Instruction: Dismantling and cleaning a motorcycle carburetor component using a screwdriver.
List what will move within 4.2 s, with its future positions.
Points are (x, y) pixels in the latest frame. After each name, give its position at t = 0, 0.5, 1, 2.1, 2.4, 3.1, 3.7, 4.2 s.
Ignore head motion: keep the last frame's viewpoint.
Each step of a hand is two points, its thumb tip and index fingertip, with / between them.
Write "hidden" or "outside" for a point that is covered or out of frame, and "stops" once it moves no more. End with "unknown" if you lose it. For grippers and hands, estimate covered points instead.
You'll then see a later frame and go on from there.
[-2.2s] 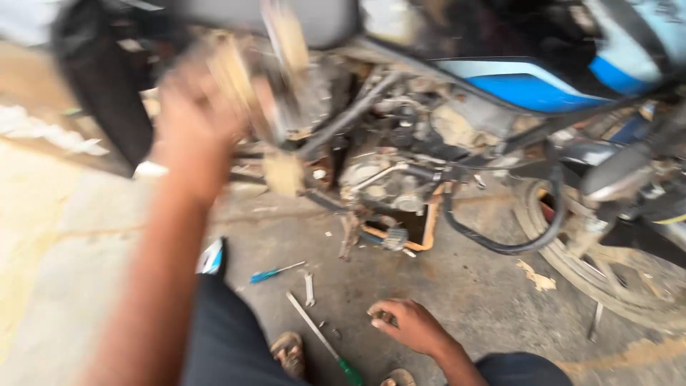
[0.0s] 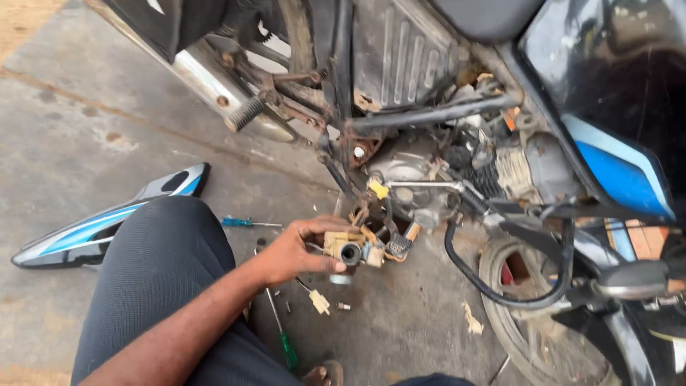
carburetor with wires: (348, 253) (352, 249) (349, 263) (399, 306) (402, 343) (400, 342) (438, 339) (424, 338)
black and blue side panel: (113, 220) (113, 220) (113, 220) (113, 220) (186, 185) (275, 217) (359, 248) (347, 258)
left hand: (342, 270)/(357, 234) (345, 264)/(359, 231) (343, 280)/(358, 245) (167, 129)/(154, 120) (121, 241)/(113, 193) unknown

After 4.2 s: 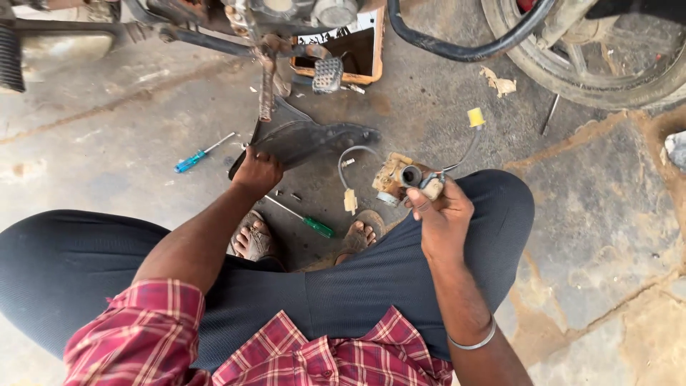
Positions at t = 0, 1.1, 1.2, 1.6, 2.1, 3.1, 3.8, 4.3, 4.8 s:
carburetor with wires: (403, 179) (100, 172) (81, 168) (9, 181) (114, 150) (296, 225) (197, 200) (223, 194) (246, 205)
blue-handled screwdriver: (204, 153) (204, 153) (204, 153) (204, 153) (182, 181) (292, 177) (272, 174) (279, 175) (290, 183)
left hand: (270, 173)/(272, 167) (144, 192)/(81, 143) (124, 189)/(67, 147) (54, 180)/outside (144, 168)/(88, 123) (292, 276)/(301, 189) (167, 243)/(198, 151) (201, 232)/(225, 152) (227, 244)/(248, 161)
right hand: (412, 192)/(419, 178) (132, 142)/(126, 120) (161, 139)/(156, 131) (194, 169)/(183, 154) (171, 184)/(144, 165) (329, 210)/(318, 208) (381, 181)/(362, 176) (346, 190)/(329, 180) (336, 190)/(328, 210)

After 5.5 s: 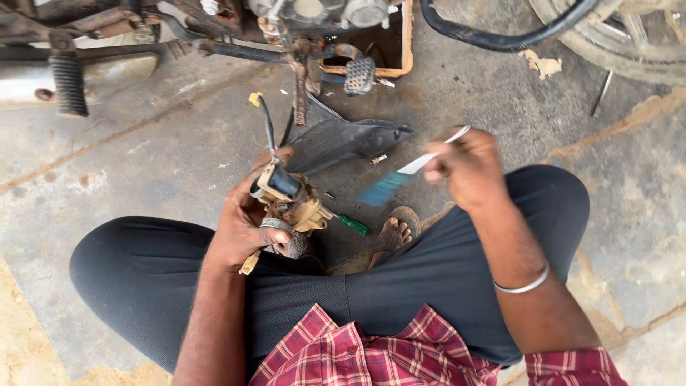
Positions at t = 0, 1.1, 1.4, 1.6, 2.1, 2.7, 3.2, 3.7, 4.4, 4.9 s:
carburetor with wires: (289, 204) (331, 215) (356, 168) (347, 174) (290, 175) (257, 170) (240, 172) (240, 174) (242, 179) (279, 188)
blue-handled screwdriver: (407, 172) (382, 241) (387, 206) (377, 215) (343, 199) (388, 170) (297, 218) (295, 221) (307, 228) (328, 244)
left hand: (284, 239)/(283, 165) (333, 264)/(326, 181) (337, 213)/(313, 191) (349, 209)/(325, 177) (269, 194)/(300, 156) (224, 201)/(279, 154) (186, 185)/(255, 154) (185, 189)/(255, 159) (194, 201)/(263, 161) (256, 197)/(302, 169)
right hand: (432, 142)/(432, 150) (354, 236)/(333, 203) (362, 201)/(362, 158) (354, 206)/(359, 167) (317, 211)/(320, 164) (374, 205)/(375, 194) (309, 238)/(305, 224) (305, 238)/(298, 222) (316, 238)/(303, 236) (328, 231)/(341, 261)

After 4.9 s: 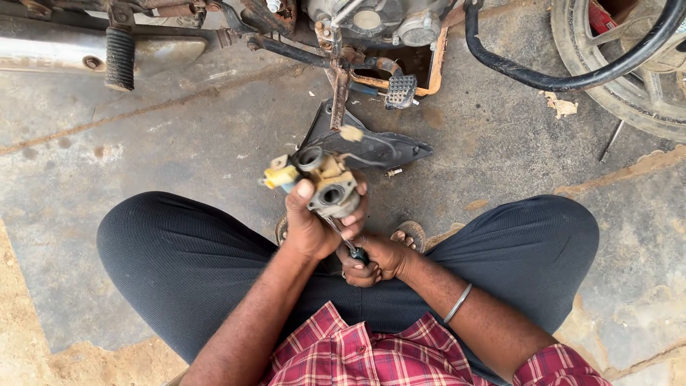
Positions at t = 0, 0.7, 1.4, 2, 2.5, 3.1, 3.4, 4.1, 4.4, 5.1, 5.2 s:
carburetor with wires: (322, 182) (319, 147) (375, 141) (330, 141) (345, 146) (358, 150) (370, 159) (380, 157) (364, 154) (371, 151) (372, 151)
blue-handled screwdriver: (350, 246) (348, 211) (389, 190) (415, 255) (370, 199) (366, 208) (369, 224) (390, 208) (374, 204) (377, 207) (379, 209)
left hand: (301, 188)/(344, 168) (312, 150)/(337, 135) (381, 143)/(385, 129) (334, 146)/(344, 127) (337, 146)/(358, 132) (349, 148)/(371, 140) (361, 151)/(387, 148) (388, 165)/(398, 150) (366, 160)/(380, 144) (377, 158)/(385, 146) (380, 158)/(386, 145)
right hand: (352, 233)/(360, 264) (365, 223)/(349, 222) (368, 202)/(371, 191) (406, 273)/(395, 253) (369, 217)/(367, 199) (369, 221)/(360, 203) (371, 232)/(356, 227) (374, 215)/(389, 199) (369, 213)/(374, 197) (375, 206)/(378, 200) (375, 207)/(379, 201)

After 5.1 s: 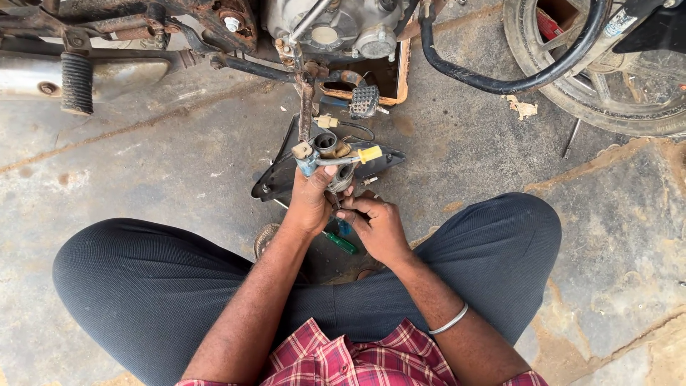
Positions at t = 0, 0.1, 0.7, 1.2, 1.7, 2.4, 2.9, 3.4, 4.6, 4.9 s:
carburetor with wires: (328, 160) (329, 160) (341, 164) (345, 168) (349, 175) (374, 200) (369, 197) (365, 195) stops
blue-handled screwdriver: (341, 216) (343, 217) (345, 212) (354, 214) (369, 243) (385, 265) stops
left hand: (332, 166)/(343, 155) (336, 165)/(343, 154) (350, 169)/(348, 157) (352, 172)/(345, 156) (361, 183)/(353, 163) (388, 215)/(376, 188) (382, 209)/(377, 187) (373, 200)/(378, 189) (370, 200)/(389, 190) (369, 198)/(385, 187)
right hand: (339, 215)/(342, 209) (339, 215)/(343, 209) (345, 213)/(340, 210) (348, 207)/(359, 205) (366, 231)/(368, 222) (384, 291)/(380, 275) (381, 293)/(380, 274) (382, 289)/(399, 271) (384, 288)/(390, 262) (382, 285)/(391, 259)

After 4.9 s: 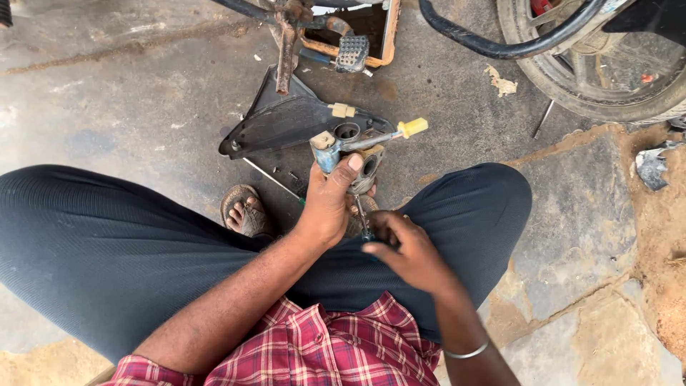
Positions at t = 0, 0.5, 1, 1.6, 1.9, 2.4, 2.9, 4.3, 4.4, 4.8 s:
carburetor with wires: (347, 155) (347, 155) (358, 157) (371, 157) (357, 156) (272, 105) (274, 96) (300, 119) (308, 106) (297, 113)
blue-handled screwdriver: (366, 227) (372, 232) (378, 230) (390, 235) (382, 235) (326, 149) (323, 128) (336, 176) (339, 173) (336, 147)
left hand: (356, 159)/(371, 151) (354, 159)/(369, 152) (370, 161)/(382, 153) (381, 158)/(384, 147) (366, 156)/(369, 150) (286, 108)/(274, 90) (261, 100)/(261, 84) (283, 112)/(303, 88) (287, 104)/(294, 87) (277, 95)/(287, 89)
right hand: (360, 252)/(370, 227) (371, 251)/(367, 231) (377, 228)/(371, 225) (382, 232)/(389, 224) (372, 226)/(364, 227) (302, 153)/(305, 148) (297, 126)/(300, 124) (329, 157)/(318, 122) (329, 151)/(333, 115) (301, 151)/(325, 112)

